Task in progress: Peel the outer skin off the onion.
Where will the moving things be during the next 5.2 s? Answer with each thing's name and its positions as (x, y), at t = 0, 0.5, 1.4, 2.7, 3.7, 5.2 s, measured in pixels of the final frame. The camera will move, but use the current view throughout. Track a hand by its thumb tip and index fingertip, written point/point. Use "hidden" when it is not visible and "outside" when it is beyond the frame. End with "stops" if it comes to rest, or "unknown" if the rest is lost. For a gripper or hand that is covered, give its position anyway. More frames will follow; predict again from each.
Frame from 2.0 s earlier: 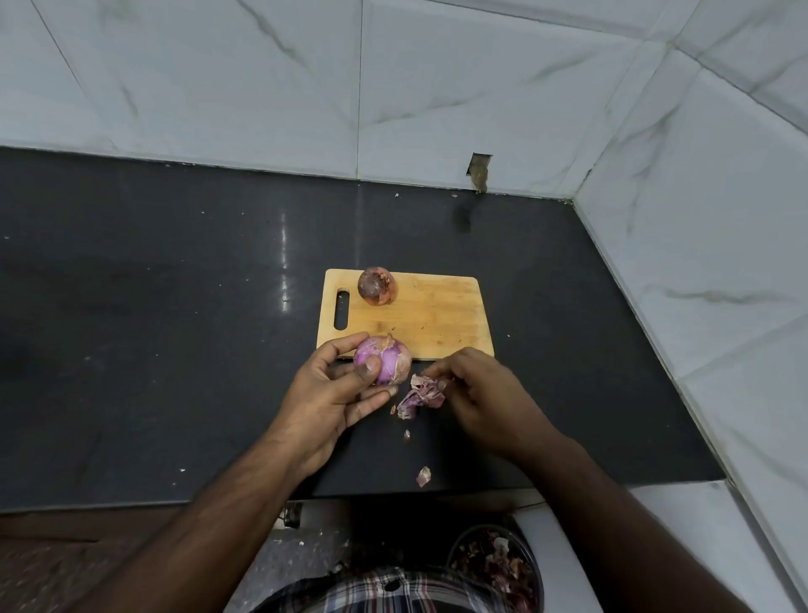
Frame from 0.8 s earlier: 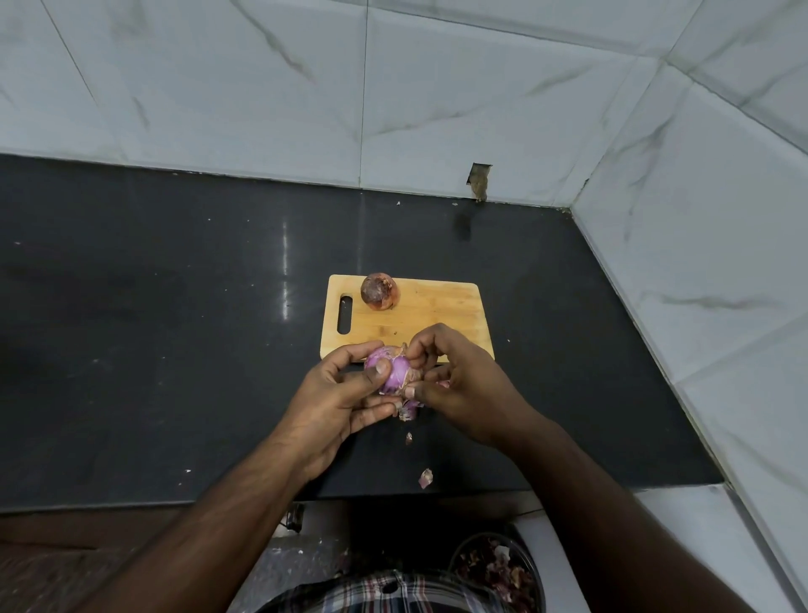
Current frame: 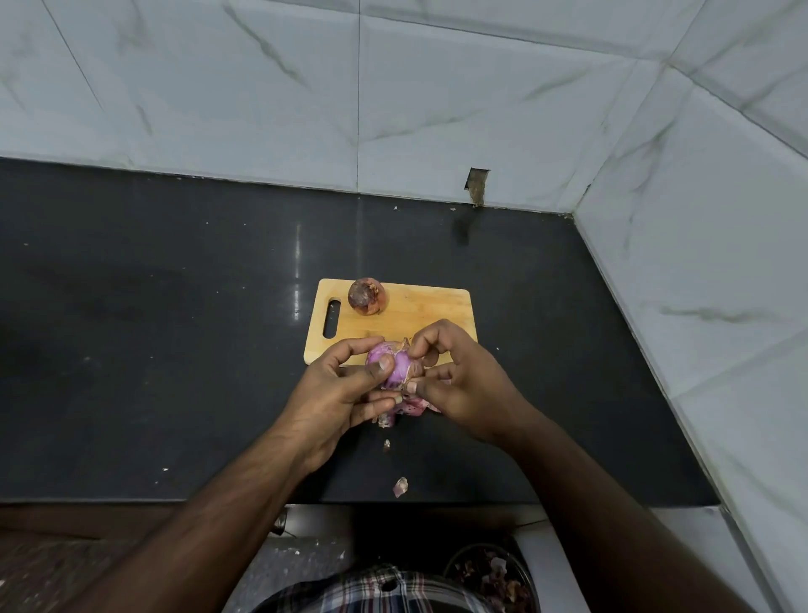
purple onion: (393, 365) (412, 370) (389, 355) (385, 354) stops
left hand: (392, 361)/(388, 341) (413, 366)/(404, 346) (386, 349)/(388, 334) (383, 347)/(382, 330) (370, 342)/(372, 328) (368, 343)/(382, 333)
right hand: (412, 383)/(413, 358) (433, 388)/(435, 363) (410, 375)/(415, 356) (409, 358)/(409, 344) (444, 353)/(421, 350) (392, 378)/(398, 323)

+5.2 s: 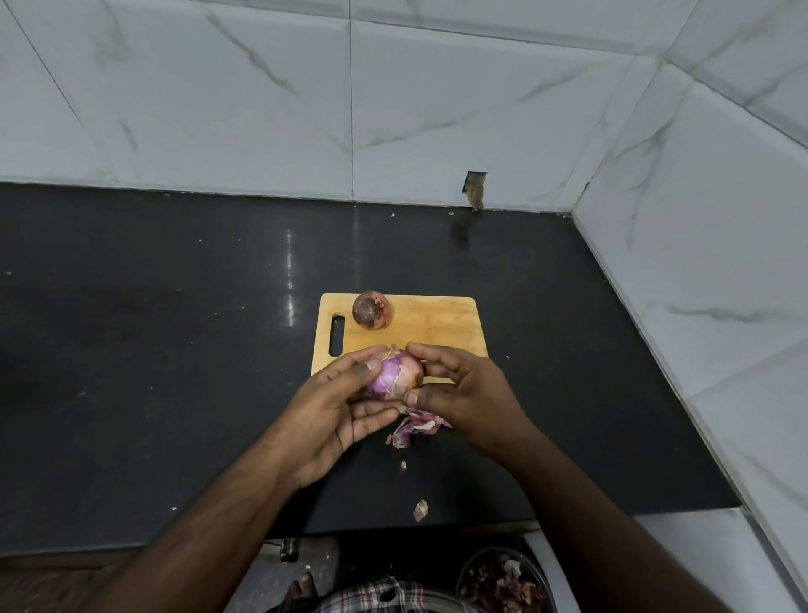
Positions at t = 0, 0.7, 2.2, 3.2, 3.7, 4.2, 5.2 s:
purple onion: (395, 374) (390, 372) (394, 383) (394, 392) (386, 395) stops
left hand: (383, 367)/(395, 353) (387, 386)/(388, 357) (394, 384)/(394, 366) stops
right hand: (408, 400)/(410, 343) (413, 381)/(413, 365) (418, 388)/(407, 360) (436, 391)/(425, 364) (410, 413)/(400, 386) (411, 411)/(402, 384) (417, 409)/(409, 389)

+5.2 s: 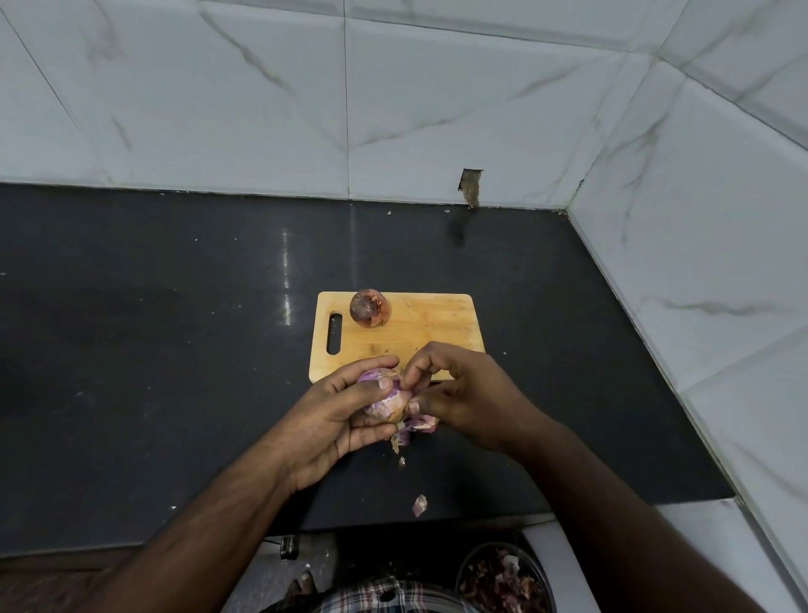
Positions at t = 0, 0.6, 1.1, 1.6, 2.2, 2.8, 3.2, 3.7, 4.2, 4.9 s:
purple onion: (385, 393) (389, 397) (382, 383) (380, 372) (375, 372) (365, 381) (381, 384) stops
left hand: (393, 383)/(402, 362) (400, 389)/(406, 364) (394, 377)/(393, 352) (370, 357)/(379, 351) (371, 354)/(381, 369) (366, 357)/(379, 366) (376, 357)/(386, 366) (380, 362)/(388, 354) (386, 363)/(391, 355) (385, 364)/(381, 357)
right hand: (415, 404)/(407, 385) (430, 392)/(408, 398) (418, 397)/(416, 376) (412, 405)/(396, 392) (416, 399)/(415, 344) (441, 403)/(414, 386) (383, 407)/(389, 364) (385, 413)/(403, 376) (391, 416)/(411, 387) (383, 415)/(401, 382)

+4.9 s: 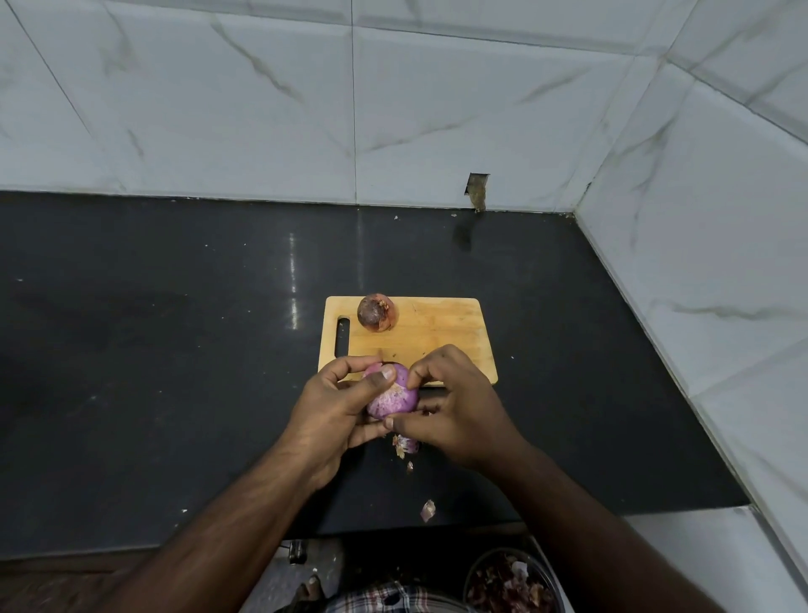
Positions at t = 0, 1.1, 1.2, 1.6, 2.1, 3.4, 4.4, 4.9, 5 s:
purple onion: (391, 391) (392, 384) (392, 388) (394, 393) (396, 382) (396, 371) (398, 390) (387, 383) (384, 384)
left hand: (393, 369)/(389, 362) (394, 365)/(388, 359) (395, 367)/(389, 362) (398, 374)/(390, 362) (400, 361)/(391, 355) (394, 345)/(397, 351) (394, 361)/(408, 387) (385, 353)/(400, 377) (382, 354)/(398, 375)
right hand: (391, 420)/(409, 387) (392, 413)/(414, 379) (392, 416)/(414, 384) (391, 427)/(418, 404) (396, 409)/(415, 375) (406, 392)/(420, 357) (436, 386)/(440, 376) (417, 384)/(411, 358) (415, 384)/(410, 361)

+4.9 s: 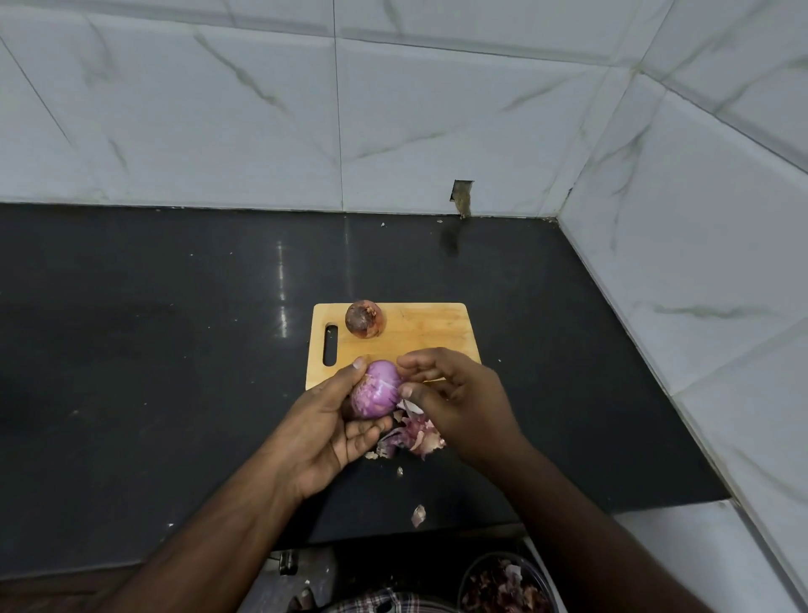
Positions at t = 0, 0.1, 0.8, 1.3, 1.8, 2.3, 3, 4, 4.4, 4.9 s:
purple onion: (375, 389) (372, 390) (362, 384) (368, 390) (383, 388) (387, 390) (379, 391) (366, 369) (379, 381) (387, 388)
left hand: (372, 359)/(388, 382) (369, 360)/(386, 381) (355, 354)/(371, 383) (367, 365)/(374, 377) (370, 373)/(383, 359) (378, 381)/(383, 359) (372, 375)/(379, 361) (341, 346)/(373, 360) (371, 360)/(386, 356) (377, 371)/(392, 365)
right hand: (405, 389)/(398, 364) (403, 389)/(397, 366) (445, 403)/(429, 395) (444, 392)/(437, 382) (388, 408)/(399, 365) (377, 417)/(406, 394) (399, 400)/(411, 395) (440, 390)/(444, 387) (400, 396)/(406, 352) (379, 412)/(405, 384)

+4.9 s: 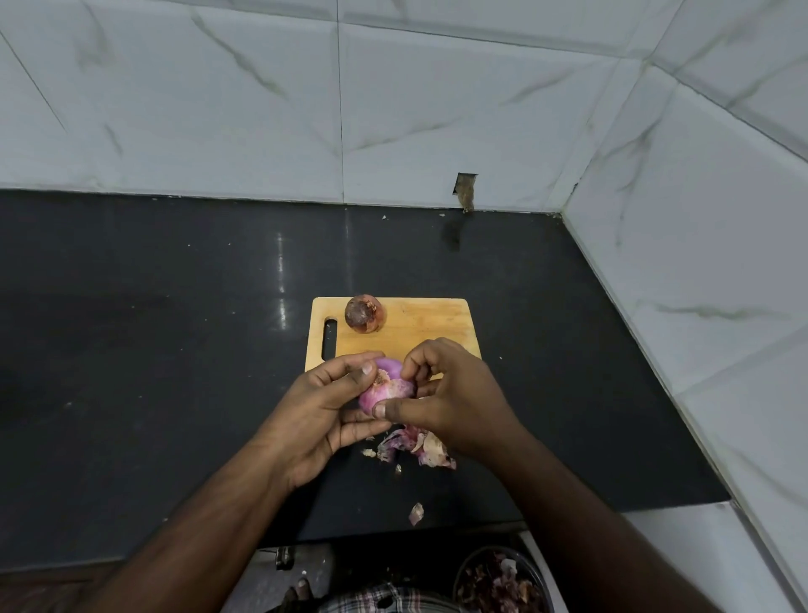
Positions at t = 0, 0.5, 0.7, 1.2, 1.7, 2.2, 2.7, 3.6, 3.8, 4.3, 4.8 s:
purple onion: (386, 386) (388, 393) (387, 376) (379, 377) (380, 382) (380, 383) (378, 371) (360, 349) (366, 358) (371, 360) (365, 355)
left hand: (377, 368)/(392, 362) (381, 376)/(394, 369) (379, 355)/(392, 357) (376, 353)/(386, 358) (377, 384)/(381, 365) (377, 378)/(385, 358) (373, 370)/(381, 345) (336, 347)/(372, 345) (345, 358)/(369, 343) (373, 381)/(364, 334) (353, 359)/(360, 330)
right hand: (378, 409)/(405, 382) (386, 417)/(415, 399) (384, 398)/(418, 392) (401, 374)/(399, 372) (407, 370)/(400, 352) (396, 392)/(398, 372) (410, 368)/(405, 359) (426, 404)/(410, 393) (442, 376)/(436, 365) (379, 358)/(389, 348) (406, 357)/(401, 348)

